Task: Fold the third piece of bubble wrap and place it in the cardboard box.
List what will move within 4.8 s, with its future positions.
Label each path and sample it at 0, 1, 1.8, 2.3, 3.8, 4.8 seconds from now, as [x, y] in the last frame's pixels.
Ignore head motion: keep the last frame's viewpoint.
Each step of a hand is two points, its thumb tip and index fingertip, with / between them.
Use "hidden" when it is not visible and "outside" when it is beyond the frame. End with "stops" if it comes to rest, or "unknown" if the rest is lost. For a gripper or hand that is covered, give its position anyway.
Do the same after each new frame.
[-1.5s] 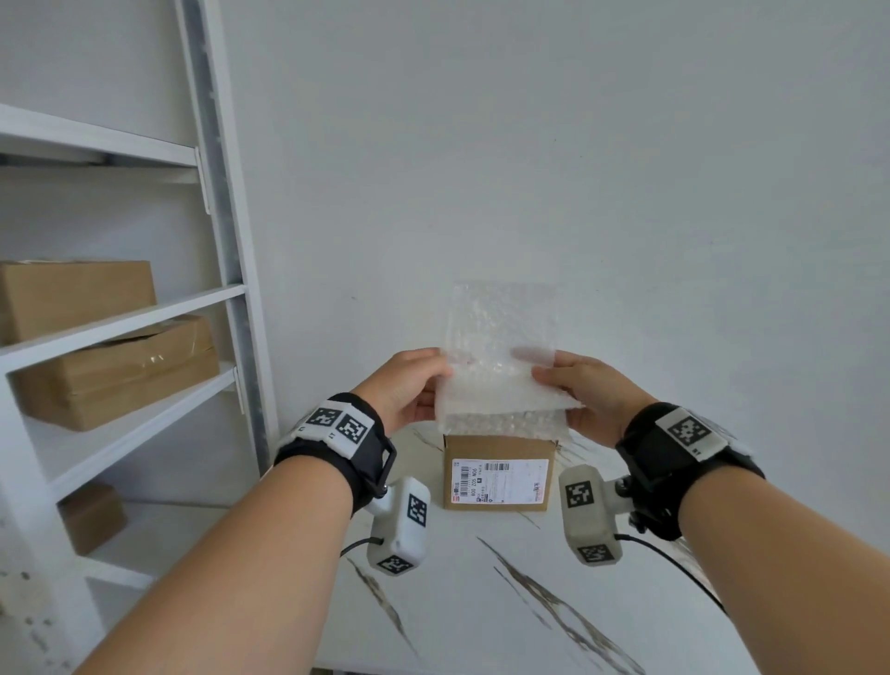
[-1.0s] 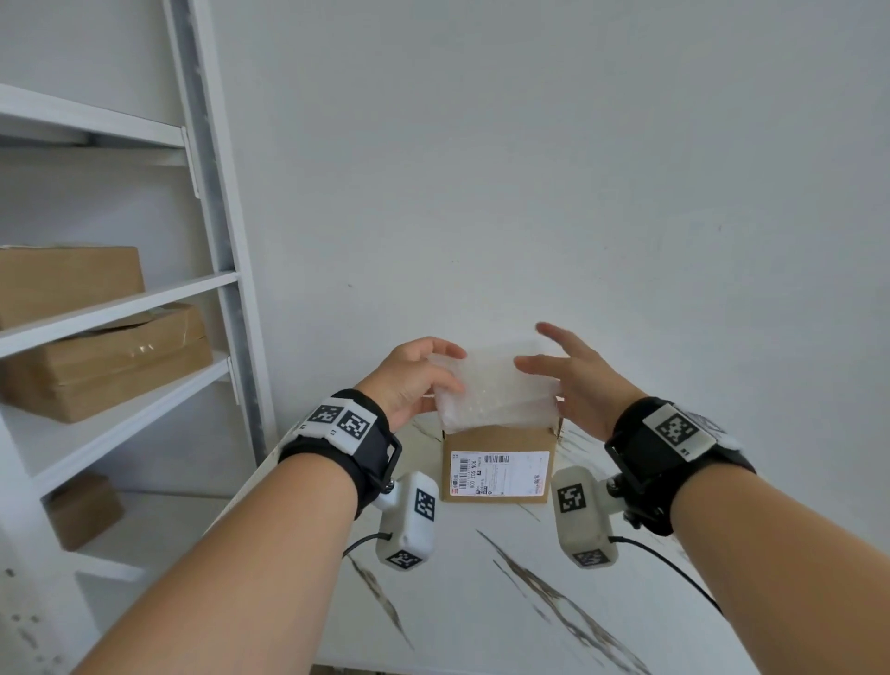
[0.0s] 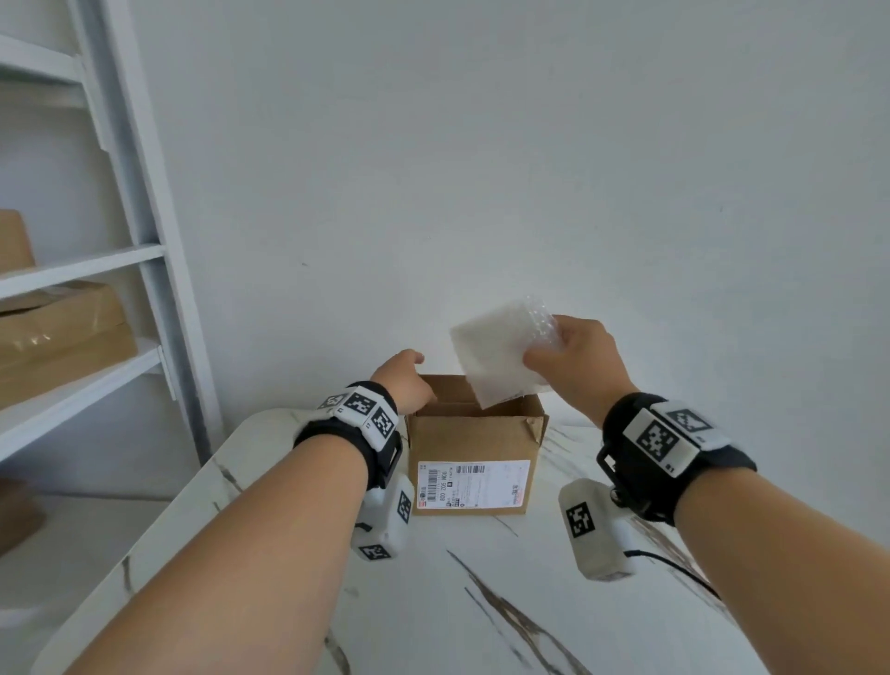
bubble wrap sheet: [501, 351] [478, 455] [461, 453] [461, 461] [449, 454] [454, 447]
small cardboard box with shipping label: [474, 448] [482, 473] stops
left hand: [433, 399]/[423, 357] [412, 420]/[447, 422] [440, 423]/[451, 401] [445, 417]/[433, 433] [437, 415]/[416, 432] [416, 420]/[435, 422]
right hand: [536, 358]/[553, 361] [519, 461]/[499, 454] [491, 466]/[489, 468] [496, 472]/[475, 448] [492, 469]/[475, 490] [499, 458]/[464, 451]

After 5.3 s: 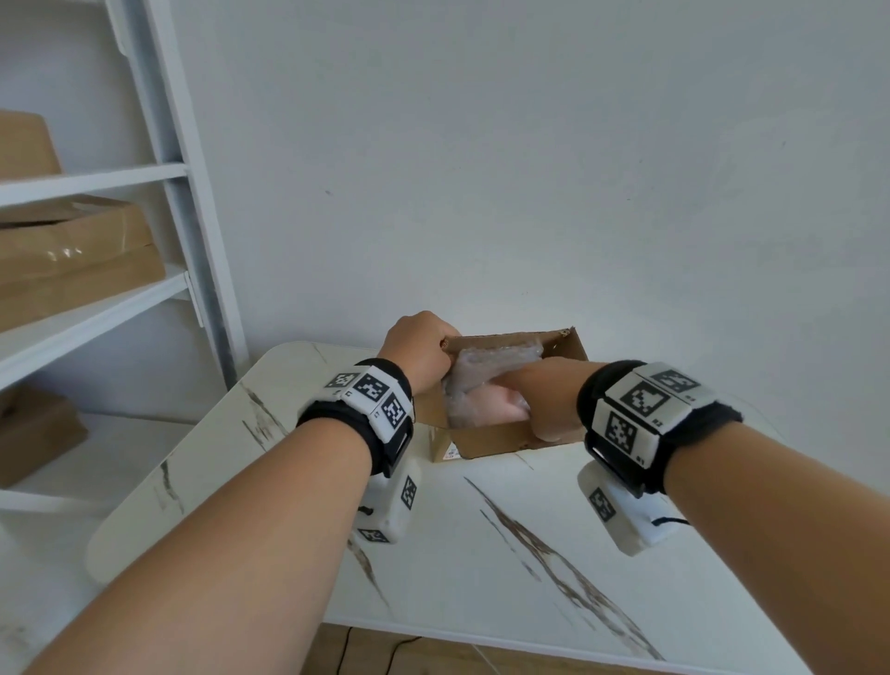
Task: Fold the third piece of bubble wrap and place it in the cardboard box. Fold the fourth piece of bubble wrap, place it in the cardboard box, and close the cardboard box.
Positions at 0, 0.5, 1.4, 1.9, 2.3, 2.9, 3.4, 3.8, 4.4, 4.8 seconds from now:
bubble wrap sheet: [485, 373] [475, 366] [480, 372] [475, 379] [470, 379] [473, 358] [493, 340] stops
bubble wrap sheet: hidden hidden hidden hidden hidden hidden hidden hidden [616, 366] [616, 295]
small cardboard box with shipping label: [503, 411] [497, 408] [495, 410] [496, 409] [498, 406] [494, 393] stops
left hand: [436, 359]/[447, 370] [429, 352]/[445, 372] [438, 352]/[454, 366] [438, 353]/[455, 362] [437, 351]/[451, 359] [442, 340]/[435, 294] [421, 326]/[434, 303] [420, 321]/[438, 304] [435, 301]/[430, 280] [535, 281]/[503, 242]
right hand: [531, 420]/[514, 403] [514, 393]/[489, 392] [495, 379]/[491, 343] [502, 388]/[480, 376] [511, 382]/[483, 405] [505, 351]/[489, 362] [609, 363]/[581, 359] [558, 448]/[576, 411] [650, 392]/[646, 408] [638, 266]/[627, 269]

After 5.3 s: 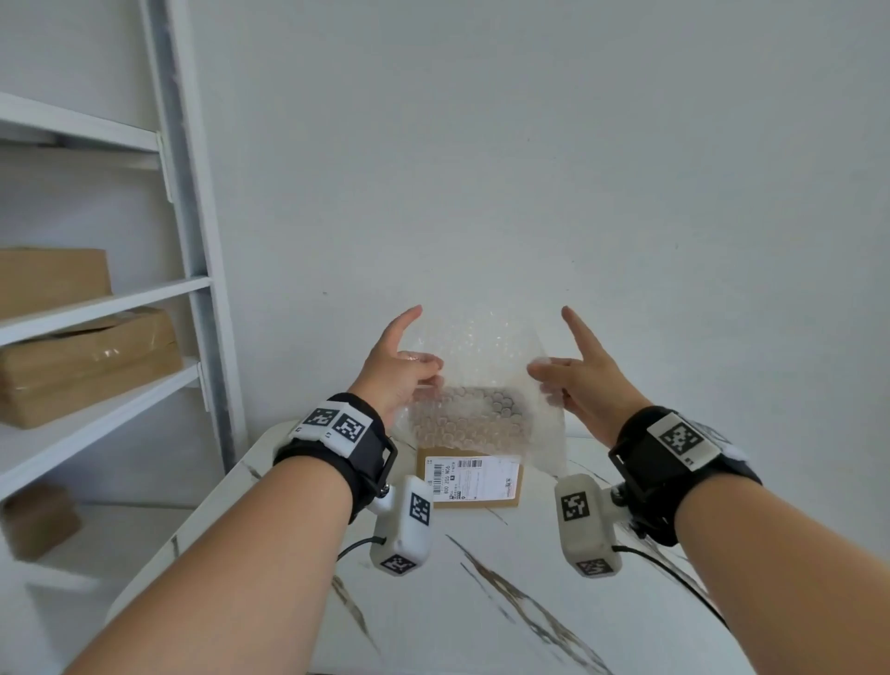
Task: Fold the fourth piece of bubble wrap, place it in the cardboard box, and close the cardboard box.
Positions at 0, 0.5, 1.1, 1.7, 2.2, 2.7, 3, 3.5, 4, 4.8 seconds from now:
bubble wrap sheet: [487, 385] [460, 417] [482, 391] [482, 403] [483, 392] [503, 338] [481, 345] [489, 359] [460, 421] [459, 433]
left hand: [438, 369]/[426, 311] [455, 386]/[445, 323] [466, 369]/[432, 356] [469, 409]/[460, 360] [468, 386]/[449, 392] [423, 389]/[438, 377] [446, 419]/[443, 404] [436, 439]/[439, 411] [421, 431]/[420, 434] [451, 448]/[448, 411]
right hand: [529, 371]/[557, 311] [496, 351]/[473, 409] [515, 380]/[527, 353] [515, 405]/[506, 368] [494, 376]/[497, 356] [529, 320]/[521, 316] [507, 326]/[493, 322] [511, 350]/[504, 346] [491, 405]/[485, 419] [467, 445]/[462, 431]

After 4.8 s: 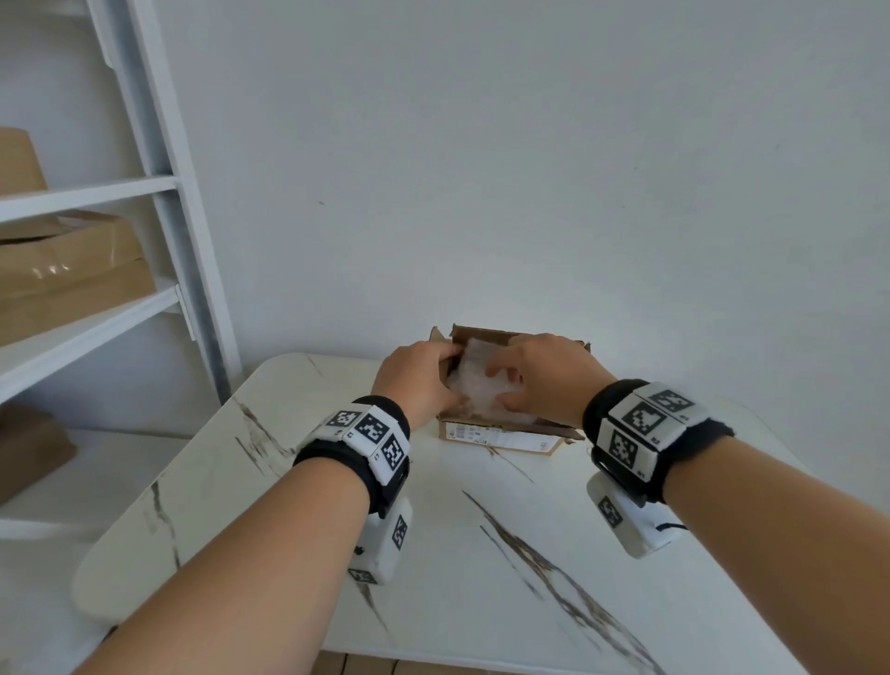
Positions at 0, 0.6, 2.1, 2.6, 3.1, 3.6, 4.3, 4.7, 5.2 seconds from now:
bubble wrap sheet: [484, 380] [482, 382] [522, 396] [506, 374] stops
left hand: [473, 397]/[470, 352] [463, 404]/[467, 360] [498, 382]/[511, 362] [509, 401]/[494, 364] [498, 385]/[487, 374] [502, 389]/[507, 348] [487, 363]/[491, 367] [477, 362]/[477, 365] [482, 369]/[495, 364]
right hand: [494, 396]/[488, 377] [494, 404]/[484, 363] [527, 354]/[532, 365] [498, 403]/[519, 344] [509, 388]/[527, 346] [511, 389]/[518, 334] [525, 369]/[521, 366] [524, 366]/[529, 373] [520, 375]/[527, 376]

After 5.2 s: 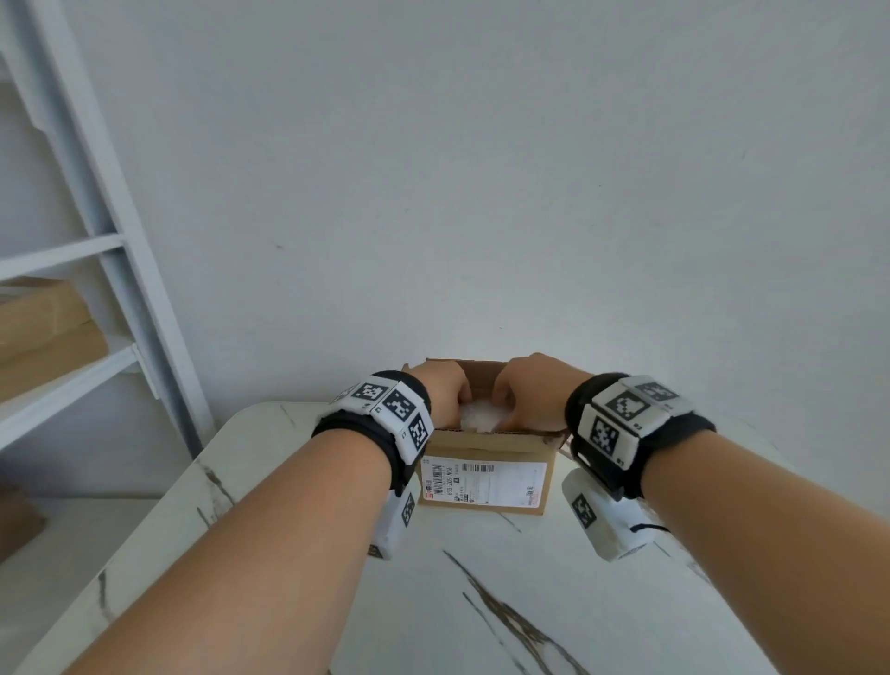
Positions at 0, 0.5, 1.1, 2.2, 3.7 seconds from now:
bubble wrap sheet: [481, 415] [457, 414] [489, 403] [489, 403] hidden
small cardboard box with shipping label: [487, 445] [482, 447] [485, 445] [484, 442] [483, 416]
left hand: [456, 411]/[472, 403] [389, 370]/[402, 377] [463, 381]/[460, 410] [460, 411]/[456, 329] [466, 384]/[465, 369]
right hand: [496, 416]/[505, 414] [480, 407]/[475, 404] [560, 359]/[555, 375] [517, 420]/[534, 331] [513, 393]/[508, 376]

